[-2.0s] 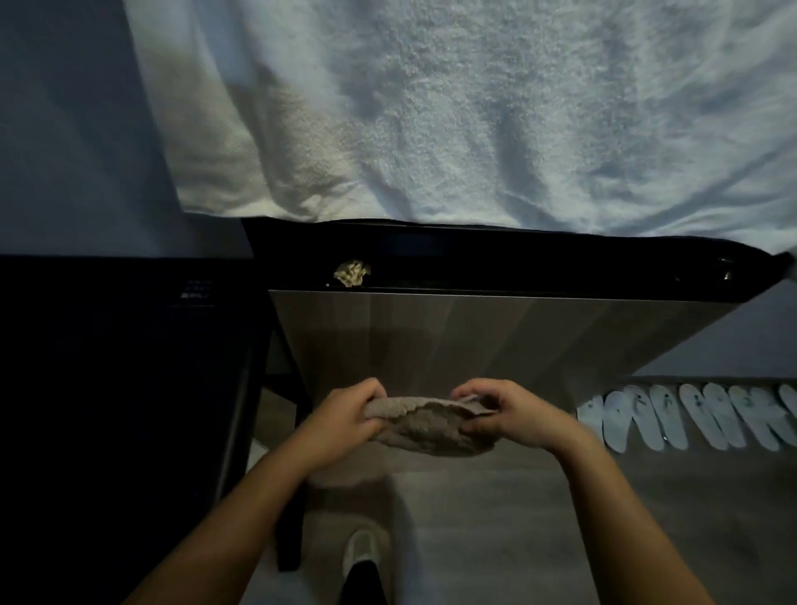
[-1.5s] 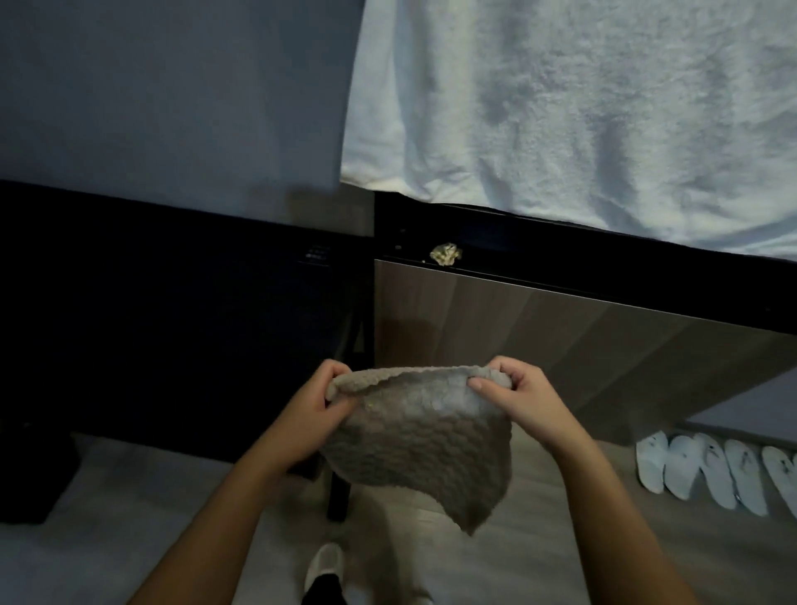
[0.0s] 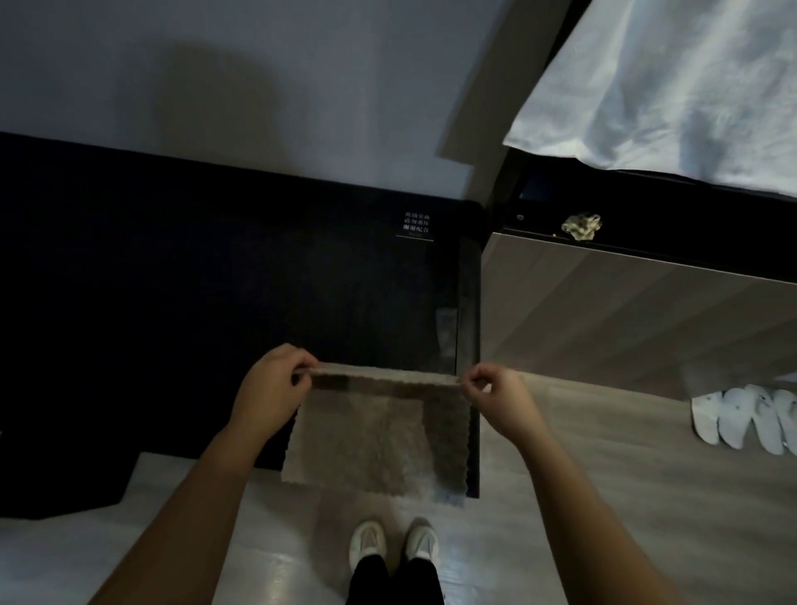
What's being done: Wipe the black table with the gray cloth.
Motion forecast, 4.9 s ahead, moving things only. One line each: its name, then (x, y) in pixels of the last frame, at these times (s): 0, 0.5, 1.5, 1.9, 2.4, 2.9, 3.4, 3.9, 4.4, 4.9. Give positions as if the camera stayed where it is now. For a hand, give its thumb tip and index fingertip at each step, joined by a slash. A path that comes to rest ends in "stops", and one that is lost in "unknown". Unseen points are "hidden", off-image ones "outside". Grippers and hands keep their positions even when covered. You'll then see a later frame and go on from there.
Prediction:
gray textured cloth: (380, 430) (382, 443) (381, 430) (381, 434) (409, 434) (430, 438) (431, 440) (427, 438) (436, 397) (446, 304)
left hand: (309, 376)/(318, 370) (290, 479)/(305, 470) (372, 422)/(368, 383) (322, 416)/(297, 385) (394, 409)/(390, 398) (415, 437)/(422, 431) (414, 408)/(419, 368) (385, 387)/(382, 362) (380, 420)/(368, 371) (381, 324)/(373, 289)
right hand: (460, 384)/(457, 384) (442, 491)/(439, 488) (400, 423)/(410, 394) (409, 427)/(417, 393) (431, 409)/(424, 400) (445, 416)/(441, 418) (454, 420)/(468, 393) (413, 446)/(414, 402) (416, 397)/(423, 365) (447, 312)/(447, 280)

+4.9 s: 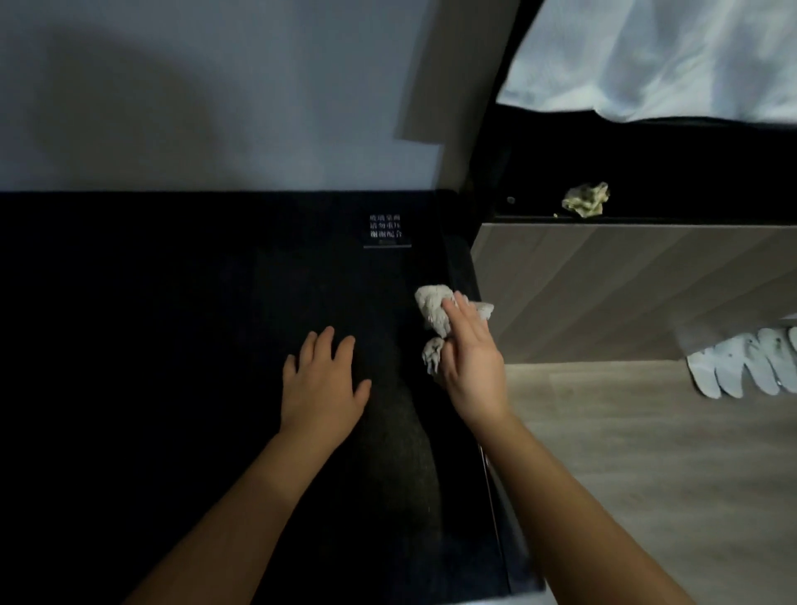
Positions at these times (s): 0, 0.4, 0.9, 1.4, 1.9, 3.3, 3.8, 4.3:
gray textured cloth: (451, 331) (435, 214) (392, 215) (337, 244) (360, 271) (419, 219) (441, 260) (449, 244)
left hand: (370, 373)/(350, 327) (350, 259)/(323, 218) (328, 260)/(307, 214) (295, 282)/(266, 225) (310, 292)/(287, 232) (355, 308)/(331, 238) (355, 318)/(332, 247) (355, 319)/(332, 248)
right hand: (454, 342)/(445, 299) (425, 223)/(427, 197) (370, 217)/(367, 186) (315, 260)/(300, 221) (342, 288)/(326, 252) (403, 219)/(397, 193) (429, 268)/(421, 242) (436, 256)/(440, 235)

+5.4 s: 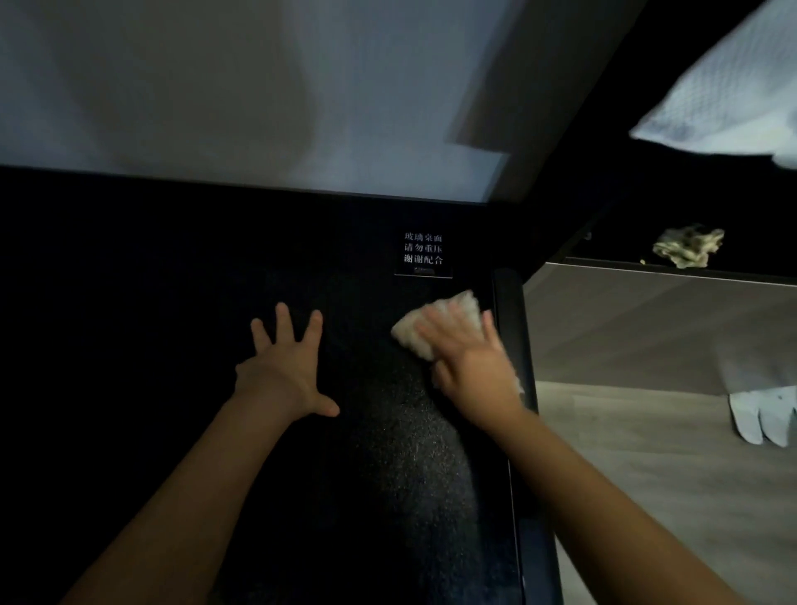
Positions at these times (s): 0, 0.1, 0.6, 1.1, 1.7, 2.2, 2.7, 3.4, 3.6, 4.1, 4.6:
gray textured cloth: (455, 343) (482, 319) (489, 406) (406, 414) (484, 336) (517, 409) (501, 541) (450, 506) (448, 475) (468, 478) (507, 556)
left hand: (336, 414)/(314, 306) (349, 429)/(330, 318) (334, 452)/(339, 344) (319, 471)/(318, 358) (361, 476)/(354, 359) (364, 483)/(355, 364) (360, 533)/(356, 411) (408, 487)/(399, 418) (486, 472)/(456, 408) (510, 509)/(495, 437) (534, 593)/(547, 539)
right hand: (439, 360)/(417, 316) (463, 326)/(449, 285) (467, 410)/(459, 364) (388, 438)/(361, 400) (469, 340)/(455, 301) (500, 424)/(496, 377) (466, 561)/(462, 486) (496, 444)/(490, 386) (523, 421)/(531, 380) (535, 441)/(540, 398) (561, 464)/(538, 438)

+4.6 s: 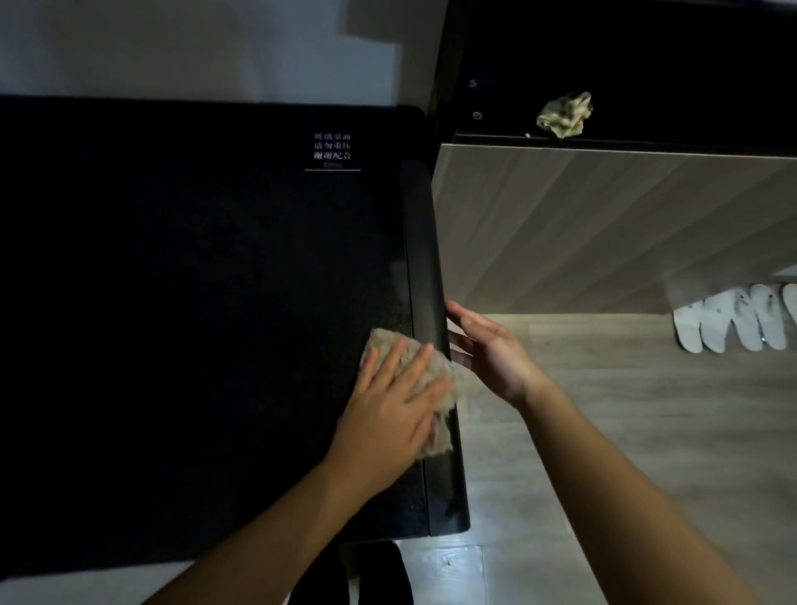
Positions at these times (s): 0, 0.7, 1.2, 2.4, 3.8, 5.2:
gray textured cloth: (407, 389) (425, 484) (331, 413) (264, 433) (233, 374) (253, 172)
left hand: (429, 413)/(443, 373) (441, 522)/(461, 498) (346, 426)/(351, 382) (284, 451)/(278, 396) (252, 375)/(246, 335) (268, 177)/(268, 147)
right hand: (461, 320)/(444, 305) (467, 378)/(450, 352) (407, 371)/(446, 325) (363, 340)/(379, 295) (313, 379)/(323, 332) (291, 176)/(304, 148)

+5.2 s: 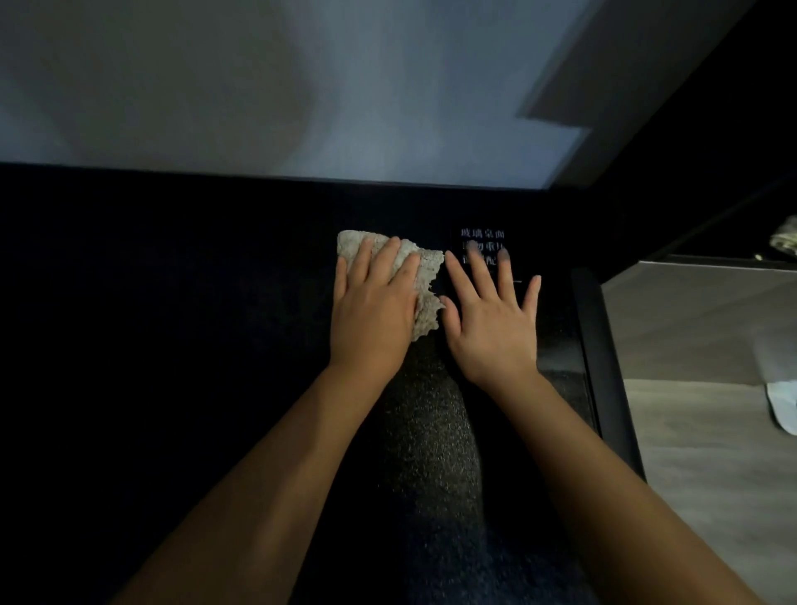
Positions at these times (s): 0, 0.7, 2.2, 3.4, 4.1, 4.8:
gray textured cloth: (390, 282) (394, 209) (319, 251) (251, 325) (332, 365) (336, 432)
left hand: (411, 291)/(409, 249) (412, 213)/(413, 184) (339, 255)/(338, 231) (265, 332)/(261, 293) (372, 379)/(360, 333) (347, 467)/(362, 406)
right hand: (445, 296)/(452, 251) (443, 264)/(461, 223) (443, 267)/(461, 224) (431, 340)/(454, 291) (432, 344)/(454, 294) (437, 402)/(462, 349)

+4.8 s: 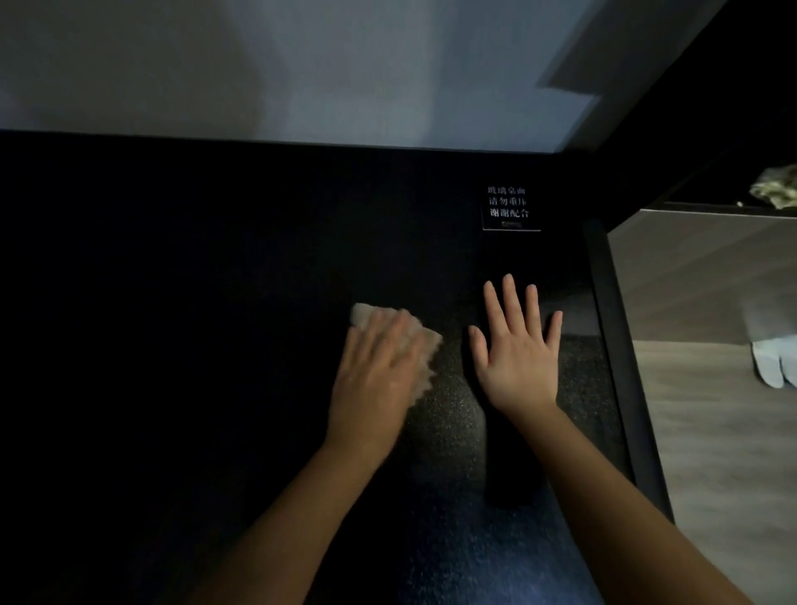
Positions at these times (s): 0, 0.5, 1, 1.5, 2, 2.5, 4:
gray textured cloth: (391, 353) (374, 378) (342, 423) (336, 460) (331, 533) (331, 585) (317, 494)
left hand: (400, 381)/(412, 330) (389, 408)/(397, 355) (367, 433)/(362, 388) (359, 459)/(346, 419) (362, 532)/(346, 486) (362, 581)/(342, 535) (337, 507)/(343, 463)
right hand: (475, 326)/(493, 285) (478, 333)/(496, 290) (486, 398)/(501, 348) (495, 434)/(509, 381) (488, 482)/(502, 420) (493, 504)/(504, 442) (396, 480)/(419, 424)

